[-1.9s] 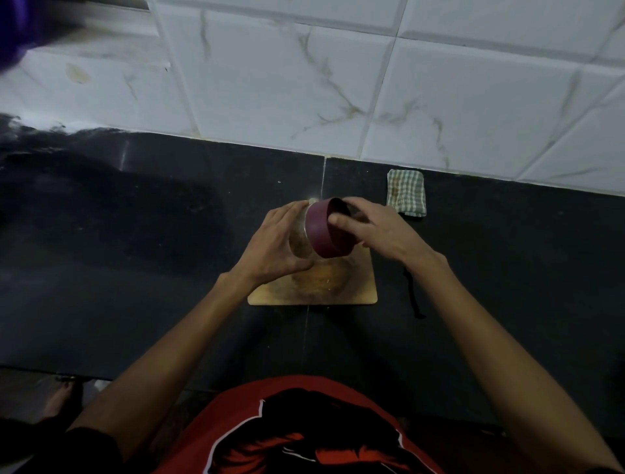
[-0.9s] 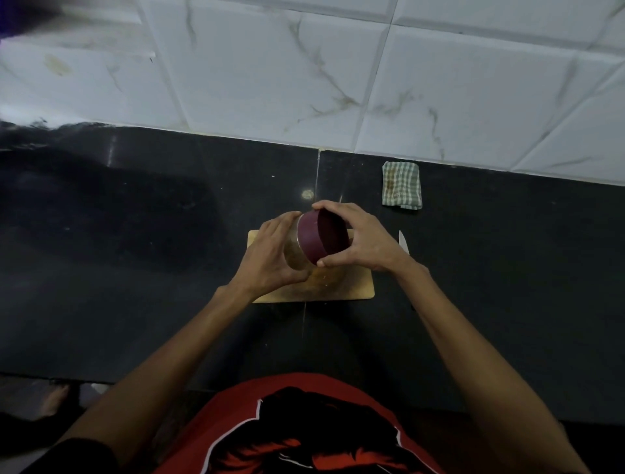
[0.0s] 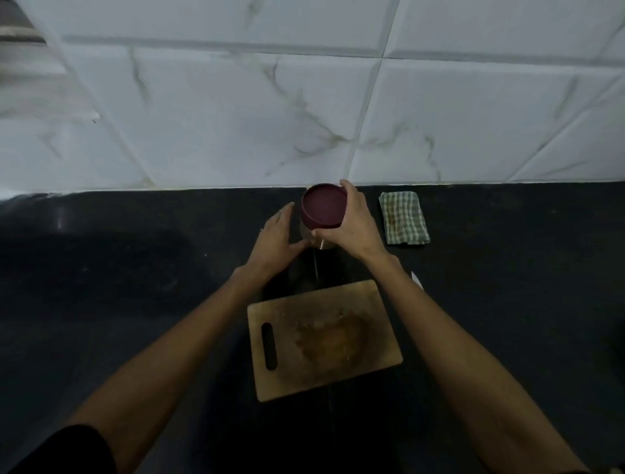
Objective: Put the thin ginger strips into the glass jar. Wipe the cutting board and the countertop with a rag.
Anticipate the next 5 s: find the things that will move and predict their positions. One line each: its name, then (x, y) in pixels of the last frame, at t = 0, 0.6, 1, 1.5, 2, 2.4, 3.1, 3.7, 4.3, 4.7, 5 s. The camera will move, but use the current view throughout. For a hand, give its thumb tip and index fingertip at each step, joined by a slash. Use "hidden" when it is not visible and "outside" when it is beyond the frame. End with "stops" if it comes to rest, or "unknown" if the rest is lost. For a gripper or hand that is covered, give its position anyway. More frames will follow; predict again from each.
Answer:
glass jar with maroon lid: (322, 214) (317, 203) stops
wooden cutting board: (323, 339) (323, 339) (323, 339) (323, 339) (318, 334) (318, 301) (325, 286) (313, 298) (268, 322) (249, 310) (271, 304)
green checkered rag: (403, 218) (403, 218) (403, 218) (403, 218) (403, 218) (403, 218) (403, 218) (415, 231) (216, 270) (293, 362) (276, 260)
left hand: (314, 240)/(292, 202) (296, 249)/(277, 212) (315, 313)/(299, 274) (280, 349)/(261, 332) (261, 338)/(251, 343) (253, 303)/(253, 292) (266, 273)/(269, 263) (239, 293)/(251, 286) (183, 328)/(197, 313) (168, 314)/(182, 302) (190, 303)/(203, 292)
right hand: (311, 233)/(342, 182) (308, 228)/(339, 180) (358, 301)/(371, 267) (392, 337)/(399, 319) (376, 326)/(385, 319) (373, 284)/(383, 280) (406, 217)/(426, 215) (405, 231)/(405, 218) (254, 278)/(220, 260) (318, 335)/(284, 334) (310, 262)/(281, 240)

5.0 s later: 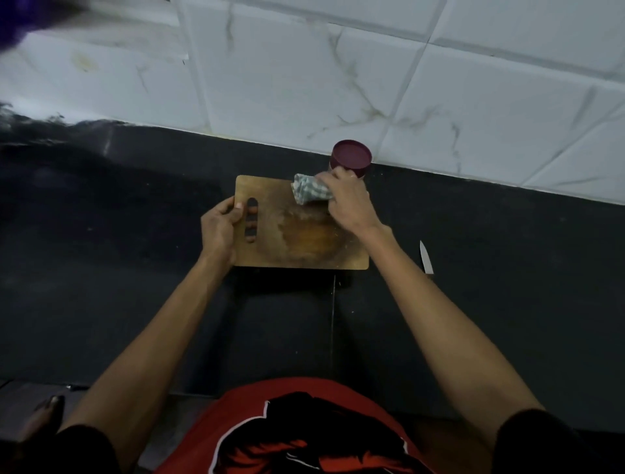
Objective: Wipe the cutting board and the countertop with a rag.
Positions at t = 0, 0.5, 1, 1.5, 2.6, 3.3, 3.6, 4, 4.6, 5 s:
wooden cutting board: (301, 224) (294, 226) (287, 223) (300, 226) (241, 214) (245, 199) stops
green checkered rag: (311, 189) (329, 221) (322, 281) (325, 185) (320, 248) (314, 201) (314, 261) (265, 242) (337, 207) (342, 267)
left hand: (240, 205)/(251, 199) (233, 210)/(243, 203) (226, 214)/(236, 206) (240, 215)/(251, 207) (195, 229)/(202, 219) (210, 213)/(204, 204) (222, 226)/(217, 204) (236, 254)/(246, 235) (277, 245)/(287, 230) (301, 254)/(313, 236)
right hand: (338, 195)/(318, 175) (360, 217)/(335, 198) (345, 274)/(320, 265) (336, 207)/(330, 195) (343, 244)/(318, 237) (335, 210)/(319, 197) (334, 257)/(312, 248) (289, 241)/(267, 231) (362, 210)/(344, 205) (364, 261)/(347, 260)

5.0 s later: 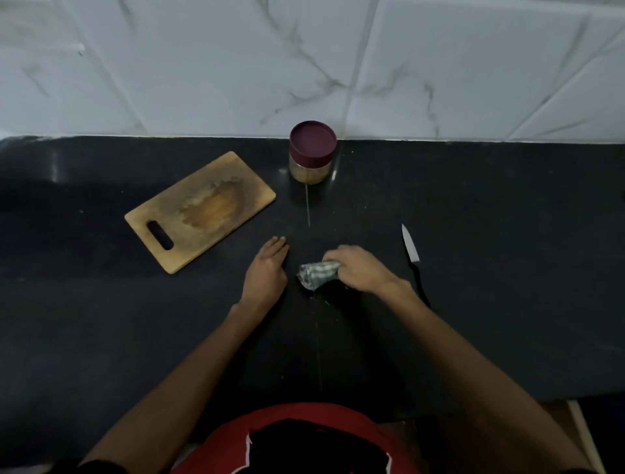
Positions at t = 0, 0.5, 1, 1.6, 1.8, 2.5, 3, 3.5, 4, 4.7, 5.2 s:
green checkered rag: (318, 275) (342, 201) (310, 244) (306, 327) (252, 341) (307, 294) (372, 380) (418, 414) (385, 288) (396, 172) (396, 173)
left hand: (272, 265)/(283, 241) (271, 270)/(282, 247) (262, 272)/(275, 254) (212, 322)/(234, 304) (199, 330)/(220, 307) (252, 324)/(275, 310) (320, 336)/(342, 334) (335, 330)/(356, 329) (319, 287)/(335, 268) (364, 206)/(353, 176) (358, 215)/(350, 184)
right hand: (341, 264)/(324, 264) (354, 216)/(349, 209) (334, 250)/(318, 240) (334, 318)/(306, 316) (281, 330)/(253, 330) (331, 287)/(309, 282) (398, 377)/(371, 365) (441, 391)/(417, 393) (395, 288)/(394, 288) (409, 171)/(406, 166) (419, 176)/(415, 174)

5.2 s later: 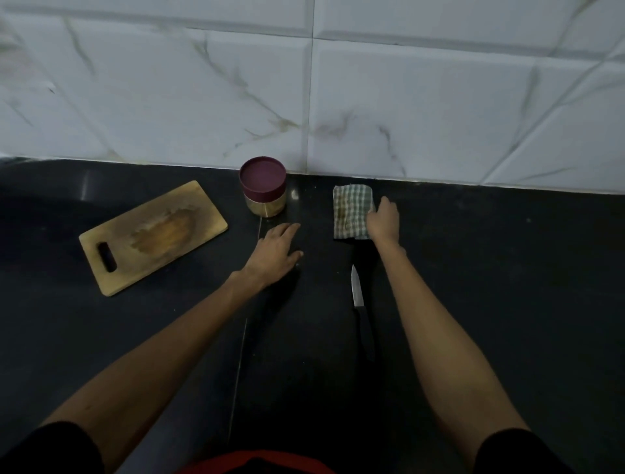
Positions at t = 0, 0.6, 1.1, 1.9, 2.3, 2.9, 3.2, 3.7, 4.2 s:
wooden cutting board: (153, 237) (153, 237) (153, 237) (147, 237) (178, 269) (234, 291) (231, 292) stops
left hand: (300, 252)/(297, 220) (189, 298)/(188, 298) (109, 279)/(87, 270) (95, 266)/(86, 268) (117, 286)/(118, 282) (176, 296)/(175, 292) (174, 295)/(173, 290) (222, 307)/(212, 278) (277, 310)/(272, 280)
right hand: (374, 217)/(372, 213) (245, 277)/(245, 254) (222, 245)/(220, 232) (211, 227)/(217, 219) (245, 286)/(253, 271) (290, 317)/(300, 299) (290, 317)/(301, 298) (302, 327)/(320, 304) (349, 321)/(366, 317)

